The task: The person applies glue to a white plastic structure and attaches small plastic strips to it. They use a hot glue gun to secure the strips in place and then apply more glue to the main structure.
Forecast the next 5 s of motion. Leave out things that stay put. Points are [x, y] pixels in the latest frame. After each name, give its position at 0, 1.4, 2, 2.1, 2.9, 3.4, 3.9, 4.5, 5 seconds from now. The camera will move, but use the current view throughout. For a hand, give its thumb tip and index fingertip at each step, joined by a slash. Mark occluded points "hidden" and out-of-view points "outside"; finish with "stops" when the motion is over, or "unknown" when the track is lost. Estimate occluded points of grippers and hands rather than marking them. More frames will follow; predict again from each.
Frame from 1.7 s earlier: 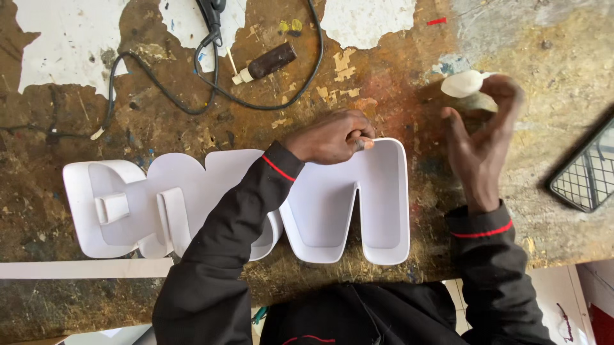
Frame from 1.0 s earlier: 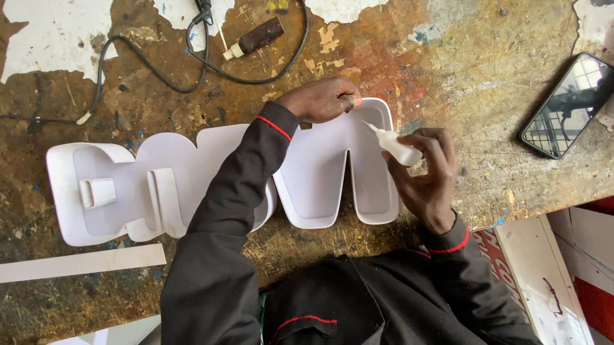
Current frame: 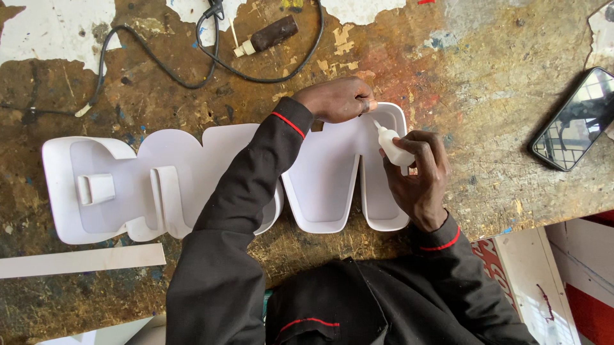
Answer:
white glue bottle with thin nozzle: [395, 148] [427, 153] [412, 58] stops
short bent white plastic strip: [378, 103] [379, 104] [377, 103] [377, 103] [368, 108] [360, 102] [359, 100] [356, 96] [359, 105]
left hand: [368, 103]/[356, 118] [367, 109]/[357, 121] [372, 105]/[357, 113] [371, 104]/[358, 114] [358, 102]/[348, 109] [347, 103]/[340, 115] [345, 106]/[337, 109] [333, 101]/[338, 107] [338, 99]/[338, 110]
right hand: [385, 143]/[394, 137] [417, 151]/[438, 146] [404, 72]/[411, 51] [409, 73]/[440, 34] [381, 101]/[383, 102] [383, 102]/[383, 106] [379, 103]/[385, 106] [375, 98]/[383, 105] [392, 117]/[378, 101]

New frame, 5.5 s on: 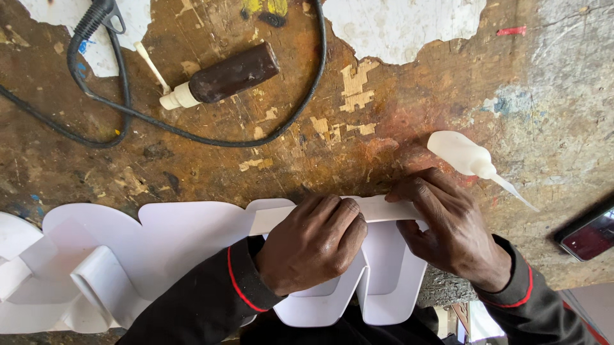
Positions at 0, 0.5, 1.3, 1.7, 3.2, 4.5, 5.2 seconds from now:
white glue bottle with thin nozzle: [461, 154] [461, 154] [461, 154] [461, 154] [461, 154] [461, 154] [482, 178]
short bent white plastic strip: [374, 208] [371, 208] [369, 212] [369, 212] [366, 221] [365, 226] [359, 238]
left hand: [349, 216]/[344, 234] [345, 216]/[347, 231] [342, 229]/[346, 238] [346, 232]/[349, 235] [363, 247]/[354, 240] [364, 247]/[364, 222] [362, 250]/[364, 229]
right hand: [412, 204]/[393, 199] [399, 209]/[395, 202] [389, 201]/[396, 213] [394, 203]/[392, 207] [391, 211]/[377, 195] [390, 212]/[385, 205] [483, 232]/[494, 174]

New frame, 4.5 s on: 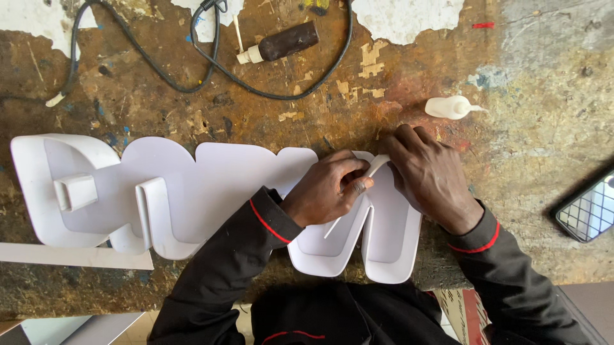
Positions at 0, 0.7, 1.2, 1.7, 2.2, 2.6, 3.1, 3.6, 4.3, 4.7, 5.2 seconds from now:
white glue bottle with thin nozzle: [449, 107] [463, 117] [447, 201] [431, 192] [429, 192] [427, 196] [459, 142] [422, 91] stops
short bent white plastic strip: [372, 169] [367, 177] [368, 178] [369, 168] [370, 168] [369, 168] [371, 178] [374, 167] [375, 155] [373, 155] [369, 159]
left hand: [370, 178]/[372, 166] [368, 182]/[371, 175] [372, 183]/[362, 191] [369, 172]/[373, 165] [367, 170]/[371, 164] [368, 171]/[371, 165] [372, 183]/[359, 192] [370, 180]/[368, 176] [365, 166]/[367, 161] [366, 169]/[366, 161] [364, 172]/[347, 177]
right hand: [394, 161]/[390, 153] [459, 139]/[467, 102] [429, 211]/[445, 197] [414, 196]/[428, 188] [413, 195]/[428, 188] [411, 201]/[426, 192] [441, 152]/[465, 132] [424, 145]/[428, 146] [414, 148]/[418, 159] [409, 147]/[397, 145] [408, 151]/[395, 138]

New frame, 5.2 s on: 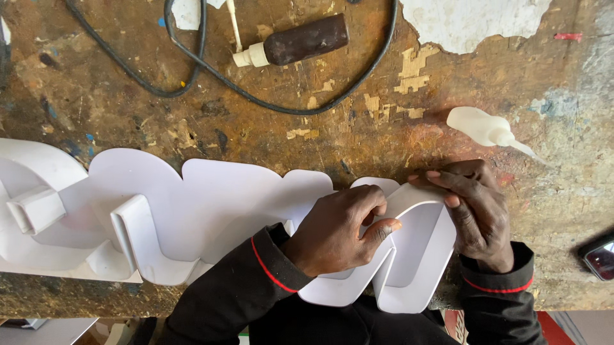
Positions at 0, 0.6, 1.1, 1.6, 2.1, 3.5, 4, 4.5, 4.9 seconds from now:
brown spray bottle: [297, 41] [297, 41] [297, 41] [297, 41] [501, 246] [469, 206] [481, 197] hidden hidden
short bent white plastic strip: [400, 201] [395, 210] [393, 213] [339, 252] [396, 218] [400, 206] [398, 204] [342, 238] [350, 235]
left hand: [395, 221]/[372, 222] [393, 226]/[380, 204] [395, 228]/[370, 217] [398, 222]/[367, 217] [398, 228]/[374, 220] [395, 216]/[384, 210] [395, 212]/[385, 205] [400, 211]/[383, 189] [398, 217]/[390, 192]
right hand: [450, 199]/[432, 175] [451, 196]/[440, 177] [449, 196]/[444, 180] [289, 161]/[270, 143] [493, 308]/[461, 270] [468, 244]/[461, 247] [511, 241]/[525, 224] [329, 215]/[333, 202] [252, 19]/outside

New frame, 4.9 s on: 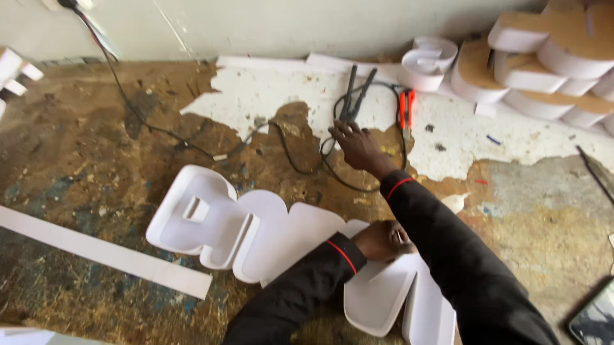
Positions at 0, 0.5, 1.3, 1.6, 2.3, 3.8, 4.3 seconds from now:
black corded flat iron: [352, 103] [345, 158] [494, 192] [505, 205] [473, 179] [445, 186] [445, 187]
short bent white plastic strip: [380, 272] [387, 267] [380, 274] [382, 271] [414, 244] [414, 234] [417, 239]
left hand: [412, 248]/[406, 242] [417, 249]/[395, 255] [413, 256]/[405, 247] [416, 249]/[403, 247] [413, 252]/[403, 239] [416, 241]/[395, 245] [416, 246]/[418, 246]
right hand: [350, 151]/[332, 131] [349, 178]/[314, 174] [520, 199]/[505, 148] [495, 202]/[501, 164] [477, 179]/[471, 171] [479, 246]/[459, 207] [478, 250]/[460, 207]

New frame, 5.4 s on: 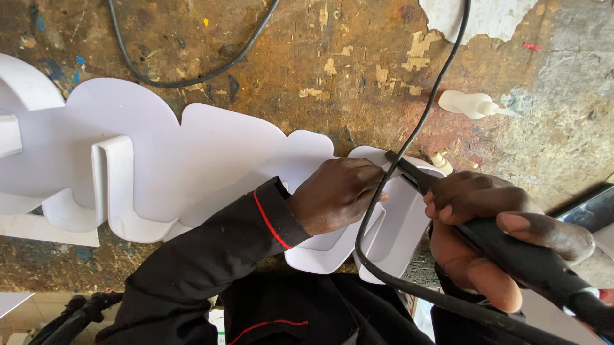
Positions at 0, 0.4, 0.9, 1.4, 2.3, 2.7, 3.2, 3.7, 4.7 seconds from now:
black corded flat iron: [489, 233] [491, 234] [480, 218] [478, 173] [487, 161] [492, 166] [574, 155] outside [569, 33]
short bent white plastic strip: [389, 168] [388, 169] [371, 188] [339, 223] [334, 222] [371, 194] [379, 163] [389, 163] [402, 157]
left hand: [384, 195]/[368, 193] [382, 194]/[366, 195] [387, 205]/[375, 190] [391, 214]/[391, 186] [378, 206]/[375, 189] [352, 195]/[403, 181] [333, 158]/[362, 161] [368, 152]/[380, 155] [399, 149]/[394, 151]
right hand: [509, 300]/[511, 221] [511, 298]/[510, 223] [501, 286]/[493, 223] [521, 324]/[500, 234] [532, 280]/[492, 199] [527, 294]/[495, 210] outside/[582, 223] [523, 116]/[531, 94] [431, 167]/[422, 171]

